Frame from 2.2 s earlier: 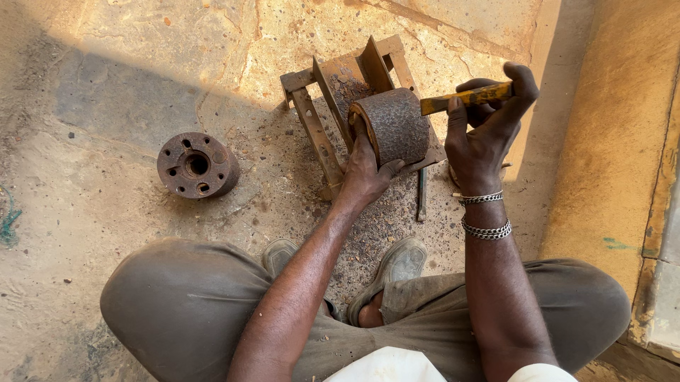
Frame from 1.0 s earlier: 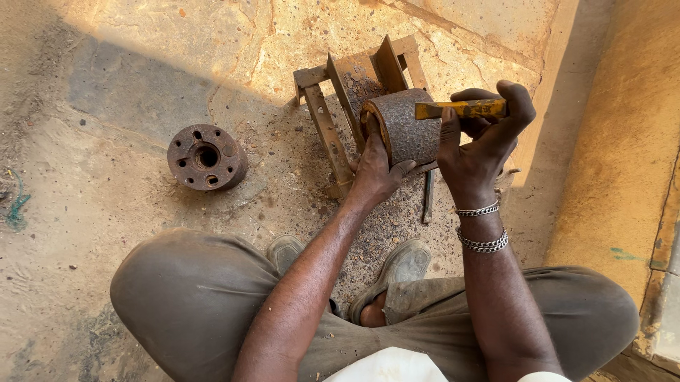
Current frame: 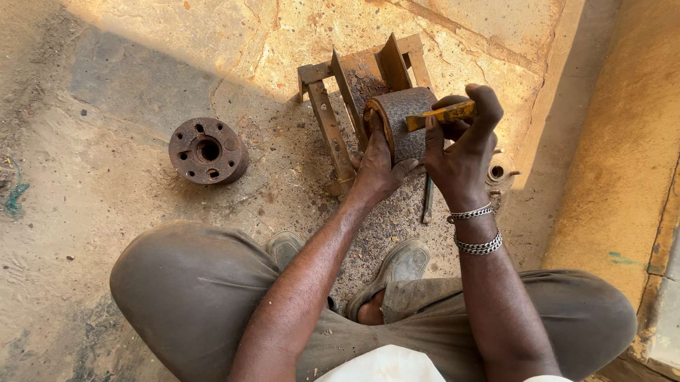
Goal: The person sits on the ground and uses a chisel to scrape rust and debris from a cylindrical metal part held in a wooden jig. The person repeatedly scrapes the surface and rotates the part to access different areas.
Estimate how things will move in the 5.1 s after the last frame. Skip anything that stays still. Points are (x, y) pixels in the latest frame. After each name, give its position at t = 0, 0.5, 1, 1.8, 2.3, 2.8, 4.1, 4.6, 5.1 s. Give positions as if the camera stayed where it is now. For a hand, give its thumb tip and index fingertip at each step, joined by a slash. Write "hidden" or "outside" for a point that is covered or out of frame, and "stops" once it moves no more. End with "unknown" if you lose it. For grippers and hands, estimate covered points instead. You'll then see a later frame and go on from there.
yellow chisel: (442, 116) (448, 112) (452, 94) (458, 78) (449, 75) (448, 80) (475, 86) (471, 98) (471, 102)
right hand: (443, 109)/(483, 92) (439, 106)/(476, 94) (444, 93)/(482, 66) (441, 68)/(482, 51) (443, 67)/(480, 46) (450, 70)/(485, 53) (464, 81)/(497, 64) (456, 86)/(492, 73) (462, 88)/(500, 74)

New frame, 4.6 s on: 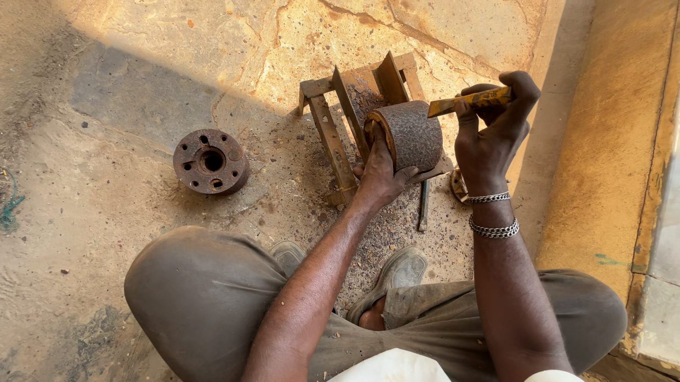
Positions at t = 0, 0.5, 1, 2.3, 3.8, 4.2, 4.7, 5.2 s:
rough rusty metal cylinder: (406, 138) (410, 138) (375, 178) (404, 133) (402, 131) stops
yellow chisel: (470, 102) (471, 105) (414, 162) (462, 116) (460, 110) (450, 120) (449, 128) (458, 124)
left hand: (419, 169)/(375, 125) (420, 170)/(373, 124) (391, 209)/(344, 171) (407, 166)/(368, 109) stops
right hand: (455, 92)/(489, 78) (461, 93)/(498, 79) (408, 160)/(432, 138) (461, 111)/(502, 100) (450, 108)/(485, 93) (450, 115)/(482, 103) (441, 128)/(472, 120) (451, 124)/(485, 112)

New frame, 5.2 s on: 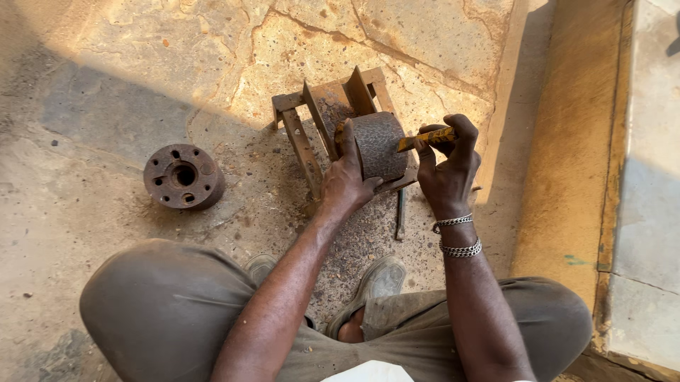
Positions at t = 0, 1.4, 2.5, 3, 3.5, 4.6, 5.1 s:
yellow chisel: (427, 138) (415, 155) (440, 145) (437, 144) (430, 148) (412, 147) (415, 148)
right hand: (421, 138)/(451, 126) (425, 154)/(465, 138) (423, 142)/(457, 134) (422, 142)/(455, 137) (422, 144)/(455, 139) (399, 146)/(428, 137) (397, 142)/(428, 132)

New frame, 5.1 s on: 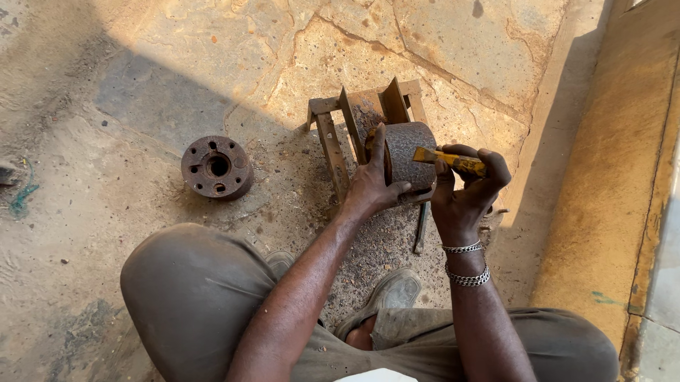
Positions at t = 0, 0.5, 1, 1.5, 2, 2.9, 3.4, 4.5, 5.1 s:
yellow chisel: (449, 161) (444, 164) (434, 168) (422, 173) (425, 171) (450, 147) (453, 147) (470, 147) (465, 149)
right hand: (431, 154)/(466, 147) (428, 158)/(461, 150) (423, 168)/(453, 164) (420, 175)/(445, 174) (424, 172)/(451, 172) (431, 139)/(467, 132) (439, 139)/(477, 130) (460, 142)/(493, 138) (460, 143)/(496, 141)

